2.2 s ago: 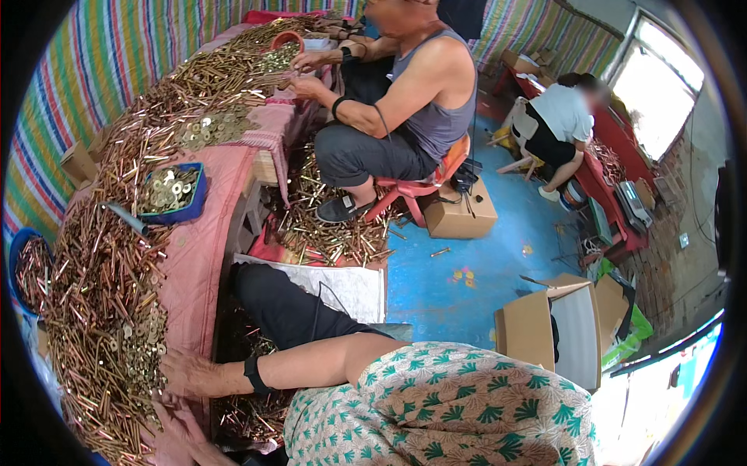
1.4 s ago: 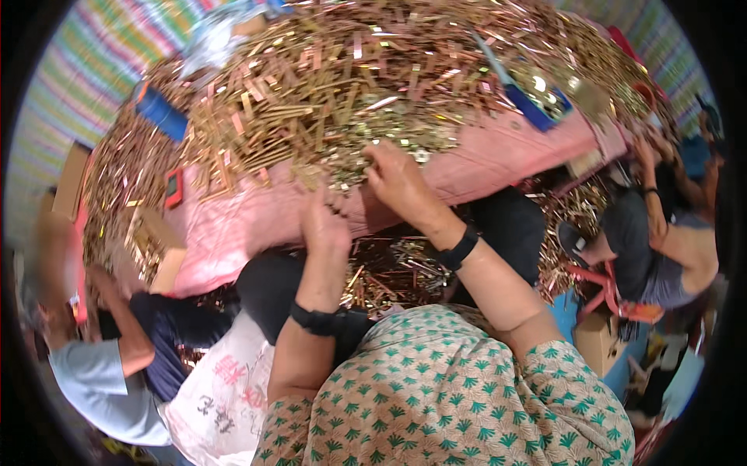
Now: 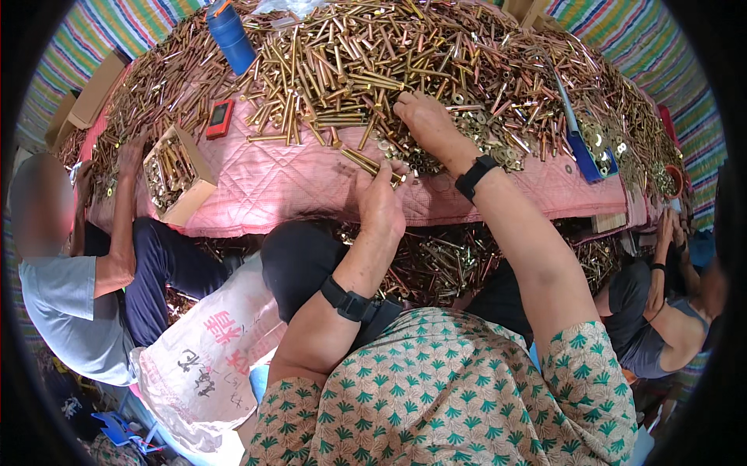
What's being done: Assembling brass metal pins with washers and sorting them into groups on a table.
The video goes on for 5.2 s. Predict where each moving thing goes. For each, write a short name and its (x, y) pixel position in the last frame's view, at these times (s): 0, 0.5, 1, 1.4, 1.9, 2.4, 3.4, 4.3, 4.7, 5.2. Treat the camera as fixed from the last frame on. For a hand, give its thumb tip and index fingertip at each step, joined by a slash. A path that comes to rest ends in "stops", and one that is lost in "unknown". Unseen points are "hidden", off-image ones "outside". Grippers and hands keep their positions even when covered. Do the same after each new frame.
bunch of brass bolts: (366, 163) (367, 156) (362, 165) (363, 166) (373, 167) (380, 168) (366, 164) (394, 166) (409, 168) (427, 173)
left hand: (382, 161)/(384, 157) (382, 150)/(382, 147) (378, 160)/(378, 159) (378, 162)/(377, 158) (390, 165)/(387, 163) (405, 159)/(409, 157) (389, 155)/(387, 154) (408, 164)/(414, 163) (423, 164)/(427, 164) (446, 178)/(443, 172)
right hand: (410, 118)/(403, 113) (389, 139)/(391, 134) (409, 158)/(413, 155) (417, 142)/(421, 138) (412, 136)/(420, 124) (446, 104)/(454, 103) (399, 142)/(399, 138) unknown

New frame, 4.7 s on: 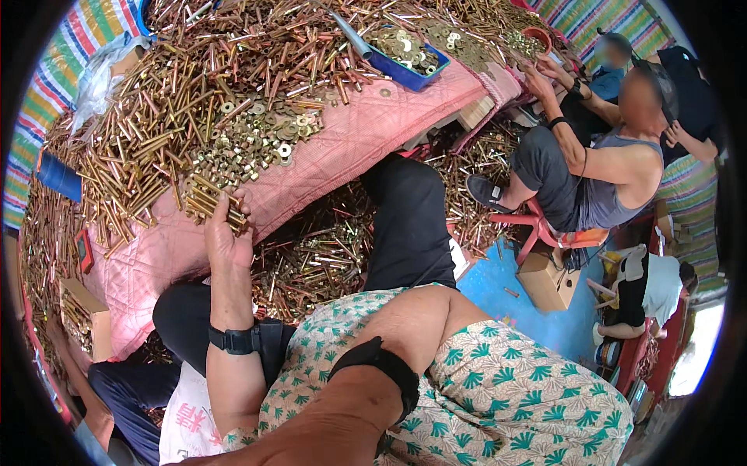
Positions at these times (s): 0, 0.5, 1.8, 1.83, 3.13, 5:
bunch of brass bolts: (214, 204) (225, 200) (274, 190) (274, 190) (256, 192) (237, 191)
left hand: (222, 192)/(229, 188) (241, 194)/(240, 187) (288, 196)/(289, 194) (289, 196)/(290, 194) (281, 193)/(277, 189) (264, 189)/(261, 185)

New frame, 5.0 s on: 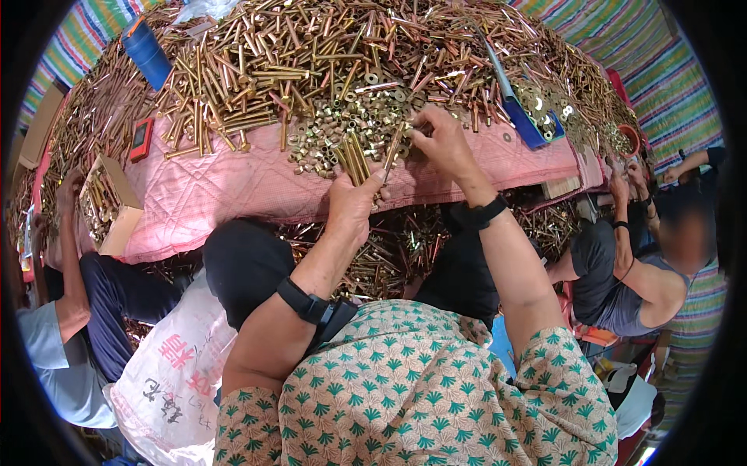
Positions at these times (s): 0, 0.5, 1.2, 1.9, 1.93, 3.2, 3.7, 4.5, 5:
bunch of brass bolts: (354, 161) (355, 164) (364, 166) (380, 173) (380, 173) (383, 177) (392, 189) (360, 169) (360, 171)
copper-toned metal sleeve: (393, 149) (391, 155) (402, 165) (424, 175) (424, 175) (425, 182) (427, 202) hidden hidden
left hand: (382, 172)/(379, 167) (382, 174)/(380, 170) (391, 181)/(387, 174) (404, 193)/(403, 189) (404, 194)/(404, 189) (404, 200)/(405, 192) (407, 215)/(408, 209) (381, 189)/(377, 171) (378, 182)/(379, 174)
right hand: (415, 132)/(419, 125) (440, 160)/(445, 153) (442, 155)/(441, 150) (454, 157)/(445, 147) (453, 158)/(445, 147) (450, 160)/(448, 159) (450, 185)/(453, 190) (430, 95)/(423, 90) (425, 156)/(434, 150)

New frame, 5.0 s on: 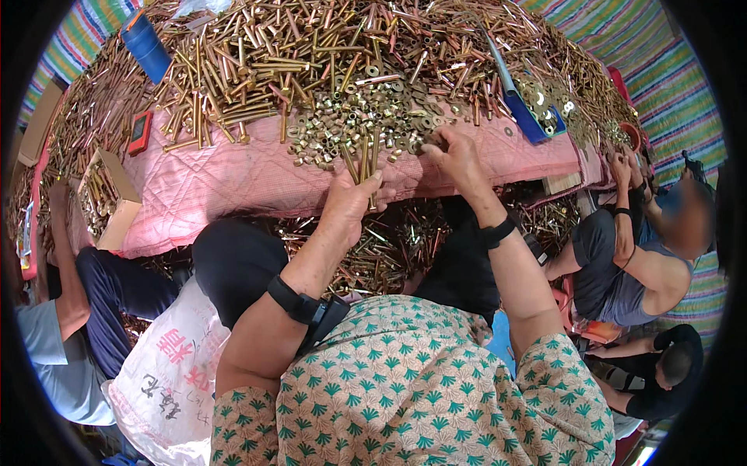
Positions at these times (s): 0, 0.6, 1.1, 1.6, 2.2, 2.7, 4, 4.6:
bunch of brass bolts: (362, 163) (375, 169) (381, 174) (381, 173) (391, 181) (376, 171) stops
brass sleeve: hidden (452, 139) (435, 150) (460, 146) (445, 159) (411, 163) (412, 165) (415, 172)
left hand: (379, 174)/(381, 167) (393, 183)/(393, 179) (400, 185)/(400, 182) (397, 184)/(397, 179) (401, 193)/(403, 184) (396, 181)/(398, 174) (396, 184)/(393, 177) (399, 187)/(399, 184)
right hand: (427, 149)/(436, 143) (432, 147)/(432, 144) (420, 153)/(429, 154) (468, 137)/(462, 132) (458, 145)/(453, 147) (406, 164)/(404, 164) (439, 150)/(433, 139) (439, 149)/(439, 147)

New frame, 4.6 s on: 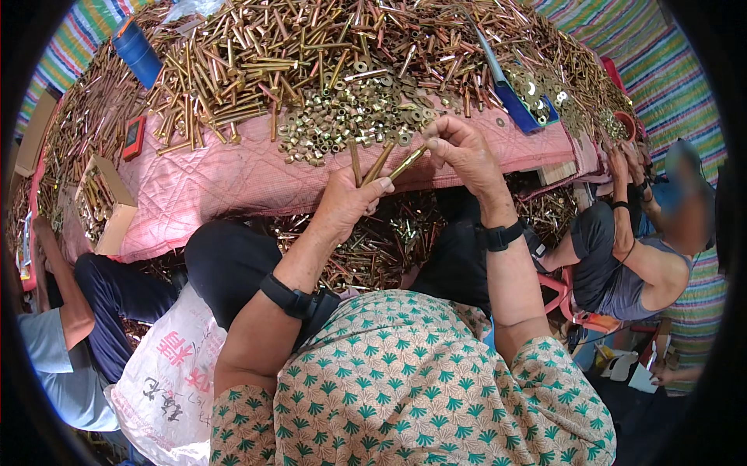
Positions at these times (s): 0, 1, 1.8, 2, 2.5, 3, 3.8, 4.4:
bunch of brass bolts: (371, 168) (382, 182) (359, 161) (365, 157) (366, 158) (361, 149) (358, 149) (351, 152)
brass sleeve: (406, 164) (414, 185) hidden hidden hidden hidden hidden hidden
left hand: (390, 180)/(390, 178) (396, 197)/(395, 193) (383, 174)/(382, 162) (380, 166)/(380, 155) (385, 167)/(386, 162) (380, 165)/(382, 157) (374, 156)/(381, 159) (376, 165)/(377, 161)
right hand: (429, 140)/(429, 139) (435, 165)/(438, 169) (410, 140)/(413, 137) (409, 139)/(410, 138) (400, 141)/(404, 139) (392, 154)/(393, 150) (402, 68)/(409, 72) (407, 62)/(406, 66)

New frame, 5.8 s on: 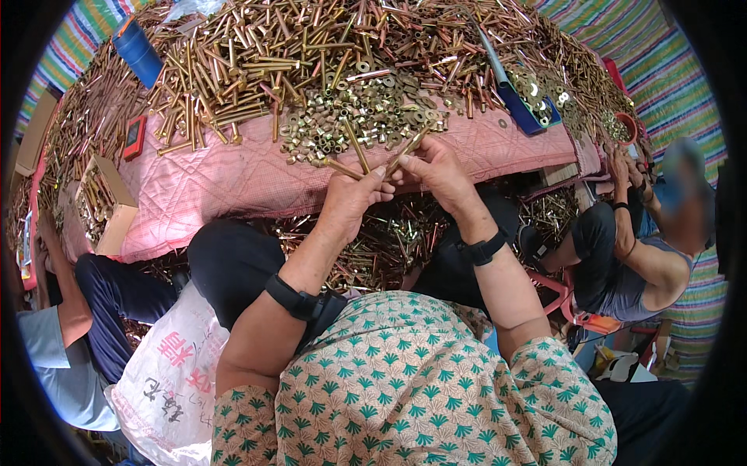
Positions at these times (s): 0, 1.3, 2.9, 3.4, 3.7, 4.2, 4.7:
bunch of brass bolts: (358, 157) (338, 156) (364, 168) (367, 172) (369, 177) (376, 174) (365, 165)
brass sleeve: (406, 151) (379, 143) (409, 172) (413, 178) (411, 183) hidden hidden
left hand: (384, 172)/(387, 165) (361, 161)/(365, 156) (384, 182)/(387, 179) (386, 188)/(390, 184) (388, 193)/(393, 191) (392, 189)/(395, 193) (383, 177)/(389, 169)
right hand: (402, 158)/(399, 150) (406, 143)/(405, 138) (436, 151)/(438, 150) (442, 158)/(440, 158) (440, 161)/(440, 164) (440, 97)/(438, 86) (436, 86)/(432, 77)

